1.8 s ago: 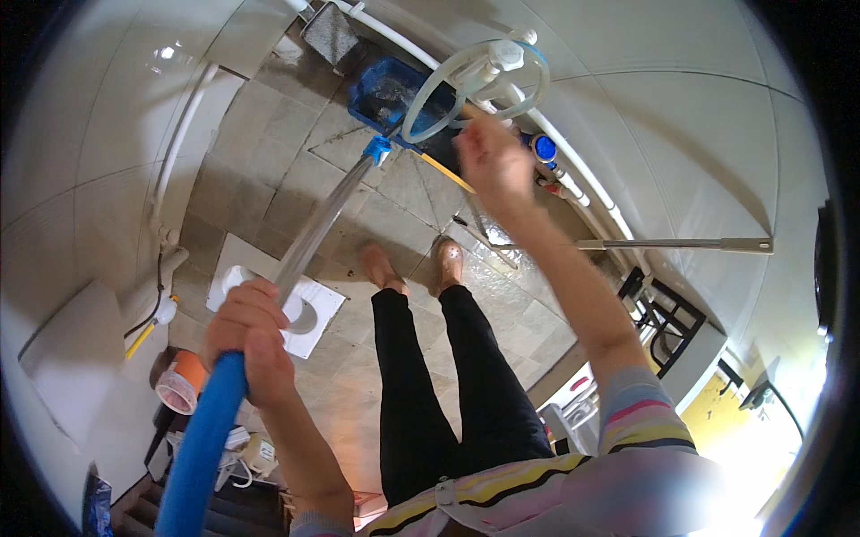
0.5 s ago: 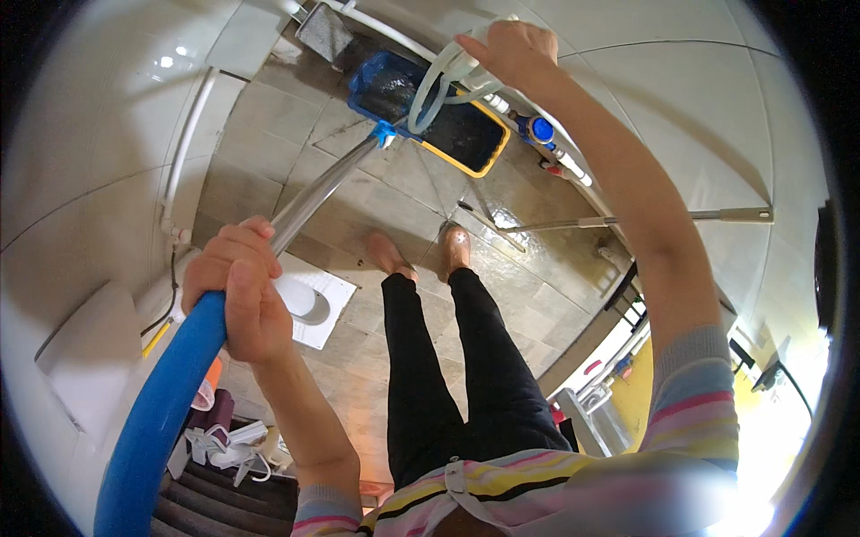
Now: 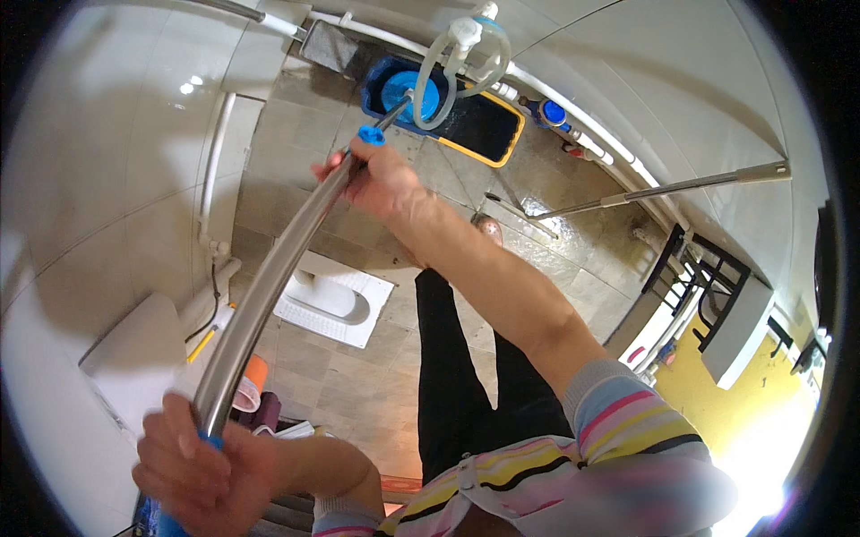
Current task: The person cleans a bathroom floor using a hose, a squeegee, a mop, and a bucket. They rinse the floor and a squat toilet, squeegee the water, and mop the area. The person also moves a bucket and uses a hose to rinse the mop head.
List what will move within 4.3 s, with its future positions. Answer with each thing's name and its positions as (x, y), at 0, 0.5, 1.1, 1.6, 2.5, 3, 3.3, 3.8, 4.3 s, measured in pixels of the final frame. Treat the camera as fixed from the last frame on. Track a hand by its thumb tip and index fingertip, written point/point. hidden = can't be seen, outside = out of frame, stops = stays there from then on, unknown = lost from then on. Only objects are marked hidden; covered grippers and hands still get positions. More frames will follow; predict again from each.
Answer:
spin mop with blue head and steel handle: (370, 138) (384, 147) (392, 139) (402, 137) (361, 203) (342, 226) (371, 242) (398, 240) (368, 271)
left hand: (191, 522)/(200, 512) outside outside outside outside outside (294, 517)/(303, 510) (406, 479)/(386, 478) (372, 480)/(367, 495)
right hand: (356, 135)/(347, 148) (370, 159)/(362, 172) (376, 153)/(368, 161) (384, 145)/(374, 154) (325, 221)/(343, 245) (296, 265)/(319, 284) (327, 295)/(346, 311) (374, 299)/(392, 305) (342, 335)/(355, 348)

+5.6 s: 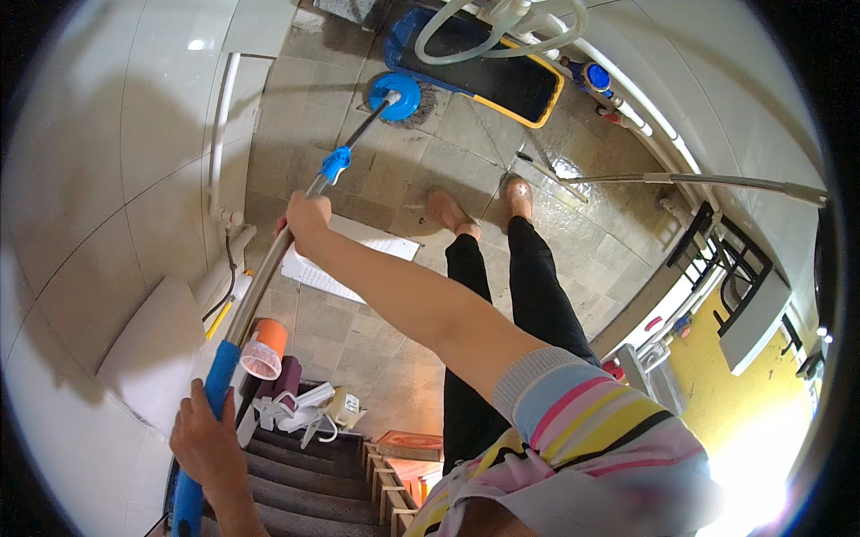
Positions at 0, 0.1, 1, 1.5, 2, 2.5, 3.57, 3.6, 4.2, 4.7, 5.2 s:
spin mop with blue head and steel handle: (335, 164) (337, 166) (297, 49) (281, 108) stops
blue bucket with yellow rim: (473, 64) (473, 64) (473, 64) (473, 64) (484, 86) (500, 108) (442, 216) (439, 220) (408, 272) (399, 282) (386, 288)
right hand: (297, 190)/(295, 206) (303, 193)/(301, 210) (444, 189)/(435, 198) (553, 149)/(559, 155) (540, 114)/(545, 107) (577, 149)/(580, 142) (516, 169)/(517, 155) (513, 173)/(514, 160) (466, 236)/(475, 225) (452, 255)/(460, 244) (420, 271)/(431, 259)

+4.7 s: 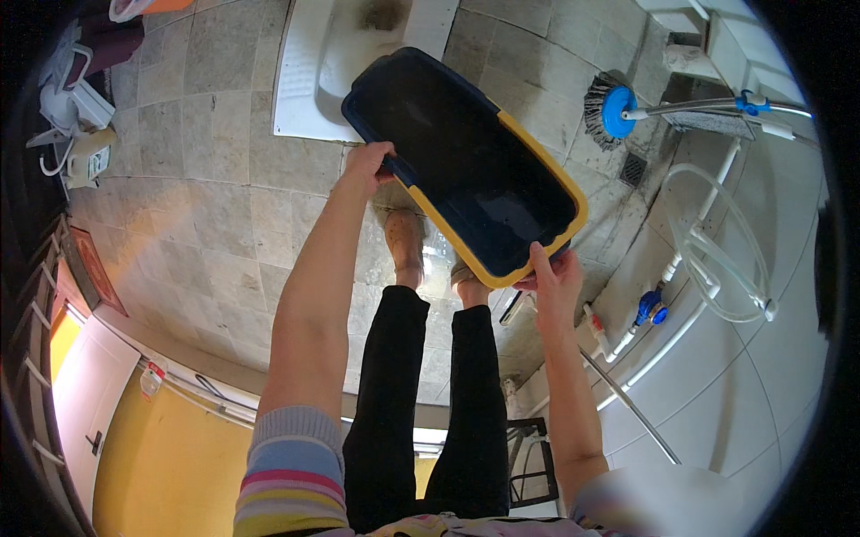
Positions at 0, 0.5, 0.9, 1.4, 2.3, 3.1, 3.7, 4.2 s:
blue bucket with yellow rim: (464, 165) (459, 143) (453, 124) (427, 99) (294, 99) (513, 195) (644, 259) (653, 297)
left hand: (393, 149)/(390, 149) (384, 122)/(380, 126) (378, 100)/(376, 114) (382, 67)/(376, 72) (356, 142)/(370, 131) (439, 218)/(421, 187) (566, 252)/(566, 209) (602, 275)/(604, 233)
right hand: (537, 245)/(543, 248) (538, 214)/(541, 220) (538, 170)/(540, 181) (476, 27)/(493, 58) (287, 197)/(285, 189) (615, 275)/(619, 272) (764, 289)/(768, 303) (764, 318)/(771, 313)

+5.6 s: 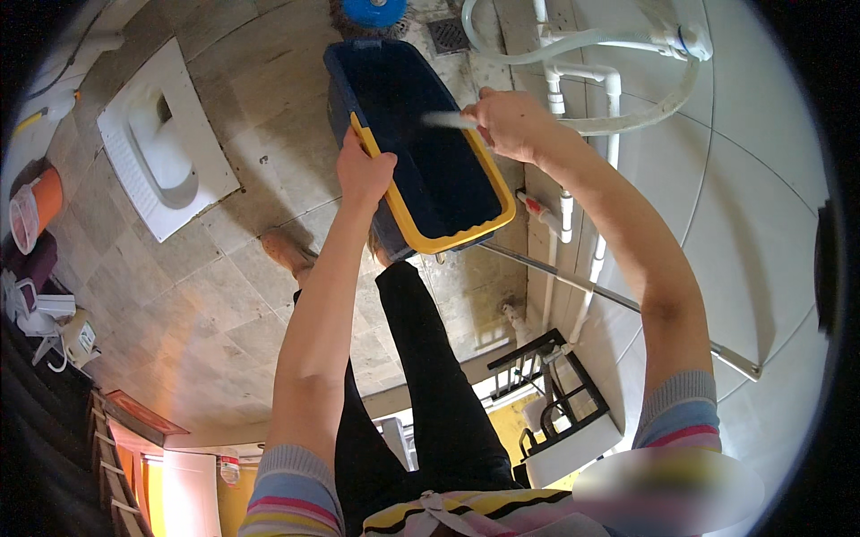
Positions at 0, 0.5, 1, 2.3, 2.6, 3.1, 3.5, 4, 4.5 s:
blue bucket with yellow rim: (418, 145) (390, 146) (357, 153) (150, 228) (111, 249) (144, 235) (191, 227) (229, 232) (224, 225)
translucent coiled hose: (580, 74) (562, 52) (556, 42) (544, 23) (537, 11) (555, 30) (566, 38) (584, 59) (569, 53)
left hand: (386, 158)/(367, 132) (377, 165)/(362, 139) (364, 165)/(351, 143) (185, 251)/(187, 240) (167, 254)/(173, 225) (192, 267)/(197, 235) (198, 265)/(205, 234) (211, 286)/(214, 261) (203, 283)/(210, 267)
right hand: (486, 127)/(469, 115) (493, 170)/(477, 174) (457, 137)/(439, 133) (461, 42)/(450, 25) (455, 26)/(443, 7) (471, 52)/(458, 38) (477, 60)/(467, 45) (498, 78)/(489, 55) (483, 97)/(465, 81)

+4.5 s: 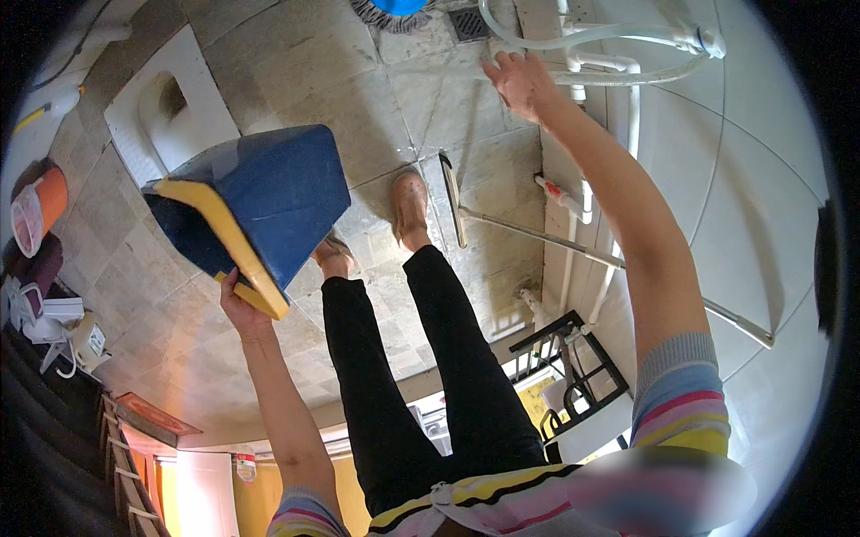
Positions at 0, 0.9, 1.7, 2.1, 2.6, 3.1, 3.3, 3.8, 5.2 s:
blue bucket with yellow rim: (253, 212) (174, 249) (168, 212) stops
translucent coiled hose: (591, 43) (569, 28) (587, 37) (623, 73) (454, 64) hidden hidden hidden hidden
long-handled floor squeegee: (598, 256) (598, 256) (598, 256) (598, 256) (607, 262) (561, 342) (568, 327) (610, 233) (477, 367)
left hand: (229, 273)/(235, 257) (198, 272)/(193, 271) (274, 189)/(269, 178) (484, 74)/(481, 67) (445, 71)/(441, 58) (460, 62)/(445, 63) (482, 65)/(472, 63) (480, 73)/(473, 65) (498, 105)/(482, 104)
right hand: (511, 83)/(493, 67) (550, 97)/(538, 83) (520, 84)/(506, 71) (499, 83)/(490, 54) (574, 263)/(581, 258) (538, 326)/(543, 325) (539, 304)/(540, 300) (566, 213)/(569, 220) (463, 358)/(465, 345)

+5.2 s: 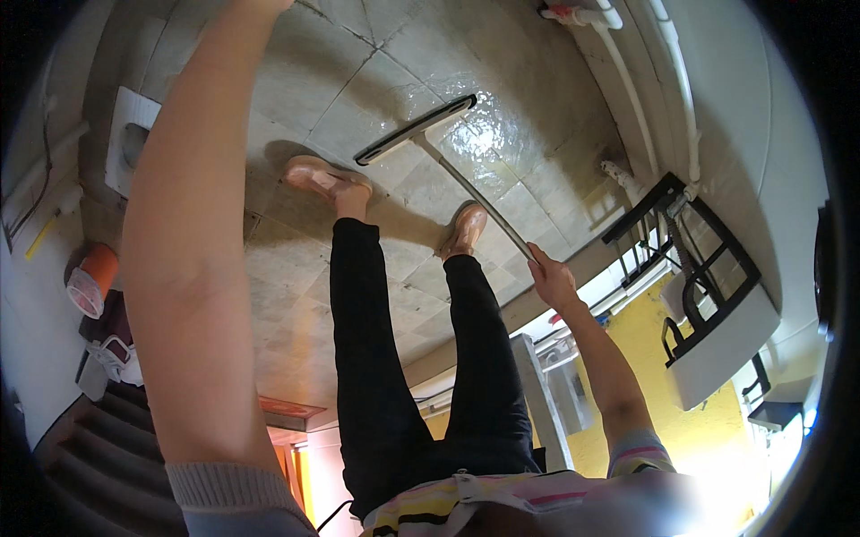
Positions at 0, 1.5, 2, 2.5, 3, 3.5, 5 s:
long-handled floor squeegee: (548, 273) (544, 44) (659, 215) outside hidden hidden outside
left hand: outside outside outside (354, 202)/(352, 187) (299, 182)/(303, 169) outside outside
right hand: (531, 264)/(531, 244) (516, 30)/(517, 21) (629, 193)/(631, 192) outside unknown

